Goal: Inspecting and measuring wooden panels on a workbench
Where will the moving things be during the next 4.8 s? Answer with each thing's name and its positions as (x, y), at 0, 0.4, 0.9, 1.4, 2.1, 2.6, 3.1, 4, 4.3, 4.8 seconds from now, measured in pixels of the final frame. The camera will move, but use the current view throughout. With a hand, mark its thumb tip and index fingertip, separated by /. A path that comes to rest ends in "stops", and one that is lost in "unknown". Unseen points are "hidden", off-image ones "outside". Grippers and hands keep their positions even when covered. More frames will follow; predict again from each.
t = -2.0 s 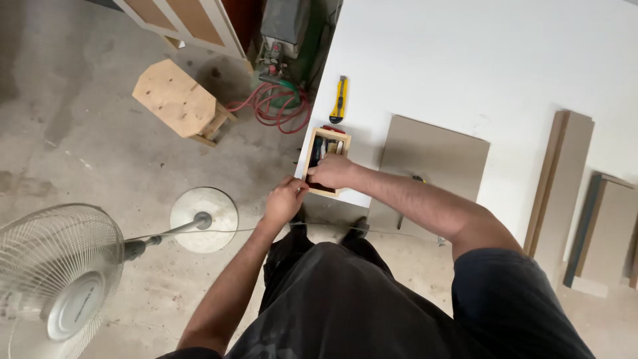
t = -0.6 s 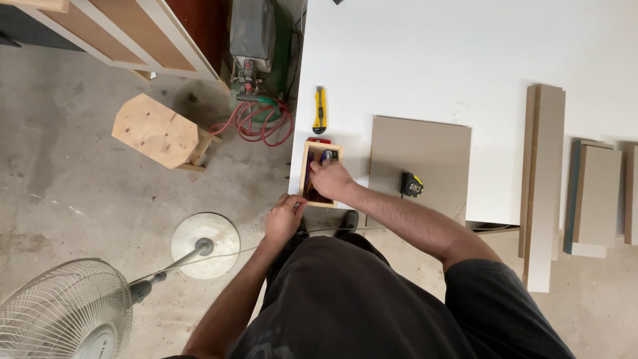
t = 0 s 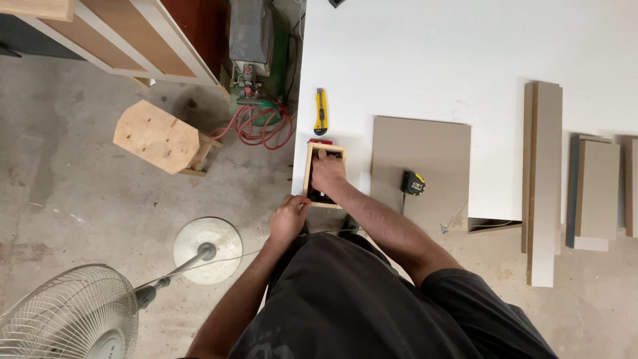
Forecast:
short red pencil: hidden hidden hidden hidden (334, 162) (375, 183) (365, 176) (353, 168) stops
black and yellow tape measure: (413, 183) (413, 183) (413, 183) (413, 183) (413, 183) (413, 183) (411, 183) (428, 267) (460, 304) outside
left hand: (309, 207)/(307, 204) (308, 207)/(307, 204) (307, 208)/(307, 204) (308, 208)/(307, 206) (322, 181)/(318, 168) (381, 173)/(377, 172) (351, 167)/(350, 165) (426, 263)/(422, 257) (453, 291)/(445, 288) (564, 348)/(566, 347)
right hand: (313, 178)/(317, 164) (317, 171)/(318, 167) (322, 169)/(323, 167) (316, 176)/(319, 179) (348, 166)/(339, 163) (380, 183)/(371, 192) (402, 188)/(419, 178) (433, 267)/(431, 265) (466, 310)/(467, 298) outside

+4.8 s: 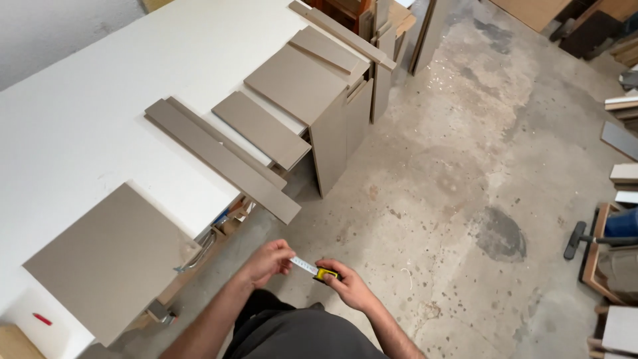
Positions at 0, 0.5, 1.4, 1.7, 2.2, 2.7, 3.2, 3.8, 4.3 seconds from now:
black and yellow tape measure: (327, 275) (389, 185) (350, 64) (351, 63) (360, 59) (357, 99) (355, 100) (348, 55) (346, 45)
left hand: (296, 255)/(288, 256) (278, 142)/(274, 144) (296, 126)/(293, 130) (302, 121)/(297, 126) (300, 115)/(297, 123) (304, 119)/(295, 127) (300, 123)/(297, 135) (295, 110)/(288, 127) (291, 86)/(295, 110)
right hand: (324, 274)/(317, 264) (384, 189)/(376, 180) (352, 67)/(344, 65) (353, 69)/(343, 68) (360, 67)/(353, 66) (350, 92)/(348, 97) (349, 94)/(346, 98) (342, 50)/(344, 55) (342, 39)/(342, 35)

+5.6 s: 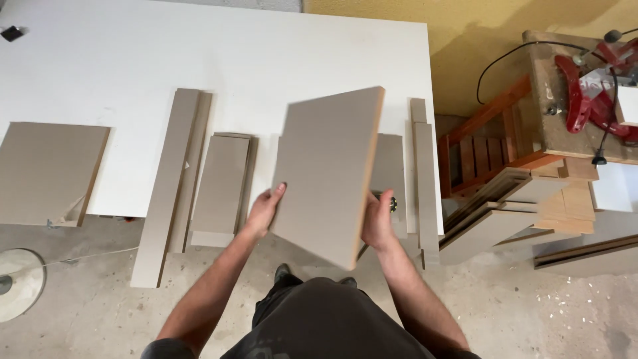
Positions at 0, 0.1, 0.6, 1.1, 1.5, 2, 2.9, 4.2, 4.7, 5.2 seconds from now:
large square grey panel: (325, 175) (329, 166) (325, 188) (298, 91) (290, 69) stops
medium rectangular grey panel: hidden hidden hidden (309, 190) (309, 190) (309, 190) (301, 181) (328, 160) (323, 166) (311, 157)
left hand: (284, 182)/(281, 192) (275, 178)/(273, 187) (282, 211)/(277, 220) (270, 110)/(260, 108) (265, 93)/(259, 93) (267, 107)/(262, 101) (278, 194)/(268, 195) (320, 262)/(333, 215) (325, 259)/(334, 220) (275, 182)/(273, 178)
right hand: (382, 183)/(349, 177) (378, 185)/(357, 181) (364, 203)/(366, 206) (337, 117)/(348, 117) (333, 100)/(340, 104) (328, 108)/(339, 107) (321, 209)/(335, 202) (325, 185)/(284, 190) (318, 194)/(285, 188) (339, 177)/(350, 165)

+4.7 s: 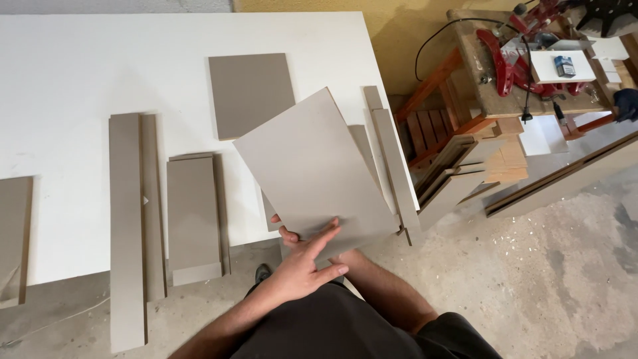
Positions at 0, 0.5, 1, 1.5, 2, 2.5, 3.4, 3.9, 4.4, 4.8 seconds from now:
medium rectangular grey panel: (315, 175) (295, 166) (282, 137) (244, 90) (242, 95) stops
small rectangular grey panel: (269, 212) (269, 212) (269, 212) (269, 212) (269, 212) (279, 167) (285, 199) (141, 287) outside (37, 237)
left hand: (344, 268)/(340, 226) (264, 200)/(260, 196) (251, 193)/(236, 190) (253, 255)/(255, 255) (254, 236)/(255, 237) (275, 203)/(263, 200) (273, 217)/(270, 216) (130, 298)/(154, 285) (37, 279)/(44, 279) (55, 273)/(65, 275)
right hand: (315, 203)/(276, 204) (328, 181)/(334, 166) (310, 152)/(316, 155) (268, 97)/(277, 102) (279, 110)/(286, 108) (299, 199)/(311, 195) (307, 211)/(316, 193) (209, 267)/(214, 270) (59, 263)/(79, 265) (91, 280)/(115, 272)

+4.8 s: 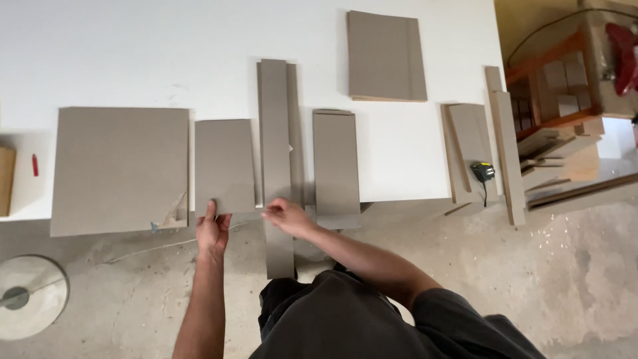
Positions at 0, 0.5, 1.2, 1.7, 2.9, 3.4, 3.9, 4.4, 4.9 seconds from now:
small rectangular grey panel: (224, 167) (230, 168) (242, 171) stops
narrow oblong grey panel: (336, 165) (337, 166) (382, 157) (449, 148) (470, 149) (444, 131) (416, 111) (417, 149) (448, 168)
left hand: (209, 202)/(212, 206) (233, 209)/(231, 229) (388, 205)/(366, 196) (436, 208)/(430, 193) (463, 150)/(467, 141) (412, 176)/(411, 159) (402, 176)/(392, 144) (406, 203)/(399, 173) (406, 215)/(406, 188)
right hand: (264, 212)/(271, 208) (344, 195)/(358, 193) (400, 187)/(398, 195) (467, 189)/(467, 181) (465, 181)/(474, 175) (464, 160)/(466, 152) (465, 151)/(462, 137) (493, 137)/(510, 125) (525, 117)/(530, 110)

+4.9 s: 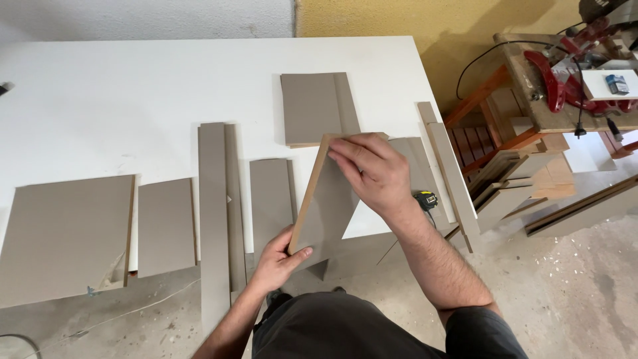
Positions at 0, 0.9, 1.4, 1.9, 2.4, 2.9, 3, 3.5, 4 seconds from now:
narrow oblong grey panel: (329, 201) (321, 204) (325, 209) (334, 217) (337, 218) (340, 219) (340, 219) (344, 215) (313, 217)
left hand: (310, 252)/(308, 226) (306, 256)/(303, 230) (309, 261)/(309, 243) (313, 265)/(314, 244) (318, 271)/(319, 250) (320, 277)/(322, 257) (319, 277)/(321, 255) (326, 266)/(325, 240) (318, 258)/(306, 236)
right hand: (332, 147)/(329, 141) (353, 147)/(344, 150) (340, 151)/(336, 152) (339, 157)/(337, 153) (308, 176)/(317, 148) (303, 176)/(319, 142) (302, 175)/(318, 141) (316, 171)/(336, 135) (367, 208)/(356, 208)

